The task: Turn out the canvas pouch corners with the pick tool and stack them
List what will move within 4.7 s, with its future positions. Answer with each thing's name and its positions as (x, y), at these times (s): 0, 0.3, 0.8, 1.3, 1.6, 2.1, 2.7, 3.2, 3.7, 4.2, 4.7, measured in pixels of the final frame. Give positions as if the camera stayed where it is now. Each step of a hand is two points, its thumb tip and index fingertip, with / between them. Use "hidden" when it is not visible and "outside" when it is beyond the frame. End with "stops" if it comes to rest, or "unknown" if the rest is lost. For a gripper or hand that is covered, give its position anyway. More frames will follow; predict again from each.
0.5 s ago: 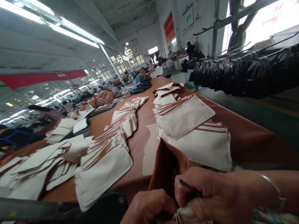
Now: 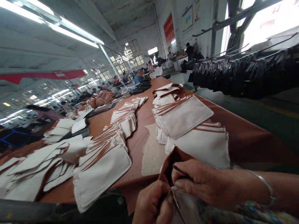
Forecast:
dark metal pick tool: (181, 172) (177, 166) (180, 164) (182, 161) (183, 160) (189, 161) (188, 151) (161, 173) (183, 149) (186, 154) (183, 158)
cream canvas pouch with brown trim: (180, 196) (181, 191) (181, 191) (184, 187) (188, 186) (185, 186) (184, 189) (188, 200) (173, 188) (185, 183) (187, 179)
right hand: (178, 189)/(181, 190) (182, 197)/(180, 187) (189, 187)/(185, 192) (189, 182)/(186, 184) (184, 176)/(190, 180) (188, 185)/(193, 186) (187, 170)/(189, 174) (174, 216)/(160, 190) (183, 168)/(183, 165) (184, 175)/(181, 170) (186, 168)/(183, 167)

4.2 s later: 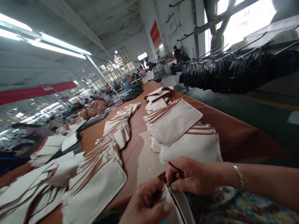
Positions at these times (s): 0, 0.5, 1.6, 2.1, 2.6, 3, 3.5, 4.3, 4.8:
dark metal pick tool: (177, 169) (174, 173) (173, 161) (176, 160) (175, 166) (177, 165) (184, 183) (202, 185) (180, 173)
cream canvas pouch with brown trim: (177, 204) (178, 198) (183, 200) (184, 202) (186, 206) (184, 205) (187, 208) (190, 211) (191, 209)
left hand: (173, 209)/(174, 201) (176, 196)/(177, 197) (173, 186)/(172, 188) (165, 191)/(171, 188) (163, 191)/(169, 196) (169, 191)/(168, 197) (178, 195)/(178, 202) (180, 197)/(176, 208) unknown
right hand: (175, 194)/(172, 188) (178, 185)/(175, 184) (177, 188)/(176, 187) (179, 186)/(173, 187) (180, 192)/(177, 197) (182, 192)/(178, 189) (181, 191)/(181, 197) (191, 192)/(184, 196) (184, 207)/(186, 204)

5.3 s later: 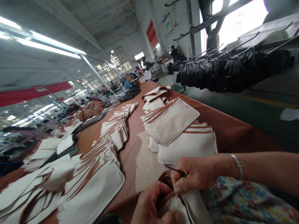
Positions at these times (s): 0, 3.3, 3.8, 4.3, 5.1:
dark metal pick tool: (176, 170) hidden (179, 107) (177, 150) (207, 191)
cream canvas pouch with brown trim: (185, 207) (156, 98) stops
cream canvas pouch with brown trim: (174, 121) (183, 118) (183, 137) (183, 178) hidden
left hand: (174, 214)/(172, 206) (175, 108)/(174, 114) unknown
right hand: (177, 200)/(183, 197) (180, 107)/(180, 108) (179, 116)/(170, 111) (181, 177)/(174, 171) outside

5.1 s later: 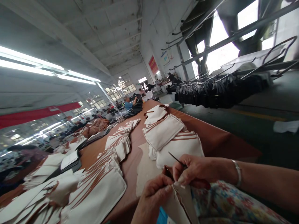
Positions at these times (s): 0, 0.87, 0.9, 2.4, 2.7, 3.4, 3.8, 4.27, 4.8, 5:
dark metal pick tool: (178, 161) (187, 155) (187, 154) (186, 155) (193, 171) (187, 155) (187, 164) (197, 177) (192, 153) (183, 150)
cream canvas pouch with brown trim: (180, 204) (194, 193) (194, 192) (191, 187) (187, 188) (192, 187) (193, 191) (190, 191) (192, 189) (196, 186)
left hand: (173, 188)/(173, 192) (184, 178)/(183, 181) (184, 179)/(183, 180) (183, 174)/(183, 178) (177, 163)/(183, 179) (183, 178)/(185, 185) (183, 180)/(184, 187) (191, 197)/(186, 196) (183, 199)/(176, 206) (177, 191)/(166, 199)
right hand: (181, 185)/(177, 185) (189, 180)/(190, 177) (190, 179)/(190, 177) (188, 174)/(186, 173) (190, 174)/(191, 178) (184, 164)/(188, 173) (190, 178)/(194, 179) (193, 180)/(196, 185) (187, 166)/(193, 170) (181, 158)/(184, 160)

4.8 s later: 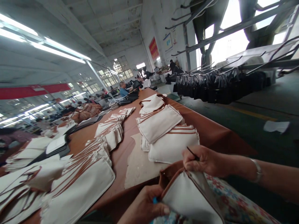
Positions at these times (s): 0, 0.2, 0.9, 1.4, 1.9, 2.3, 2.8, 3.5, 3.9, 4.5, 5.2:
dark metal pick tool: (193, 154) (182, 148) (174, 150) (178, 168) (179, 177) (188, 184) (179, 169) (181, 171) (180, 171) (183, 170) (188, 168)
cream canvas pouch with brown trim: (189, 198) (194, 195) (164, 203) (177, 204) (179, 204) (177, 204) (181, 205) (183, 204) (185, 205) (188, 213) (189, 202)
left hand: (178, 213)/(168, 214) (170, 199)/(156, 207) (144, 211)/(143, 204) (177, 200)/(168, 198) (182, 198)/(176, 202) (176, 191)/(173, 199) (180, 193)/(177, 205) (173, 192)/(175, 197) (173, 185)/(172, 203) (183, 198)/(178, 207) (182, 195)/(177, 208)
right hand: (186, 171)/(191, 173) (178, 159)/(181, 160) (170, 171)/(172, 171) (178, 192)/(174, 186) (178, 186)/(179, 185) (184, 189)/(182, 192) (184, 188)/(181, 190) (182, 193)/(180, 193) (183, 192)/(179, 194) (188, 199)/(186, 204) (185, 183)/(187, 188)

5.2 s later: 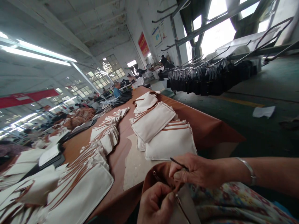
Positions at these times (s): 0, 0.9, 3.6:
cream canvas pouch with brown trim: (180, 199) (182, 208) (138, 99)
cream canvas pouch with brown trim: (154, 121) (154, 121) (158, 141)
left hand: (175, 192)/(171, 204) (167, 202)/(168, 199) (150, 135)/(148, 130)
right hand: (177, 180)/(180, 184) (175, 192)/(180, 196) (162, 138)/(157, 132)

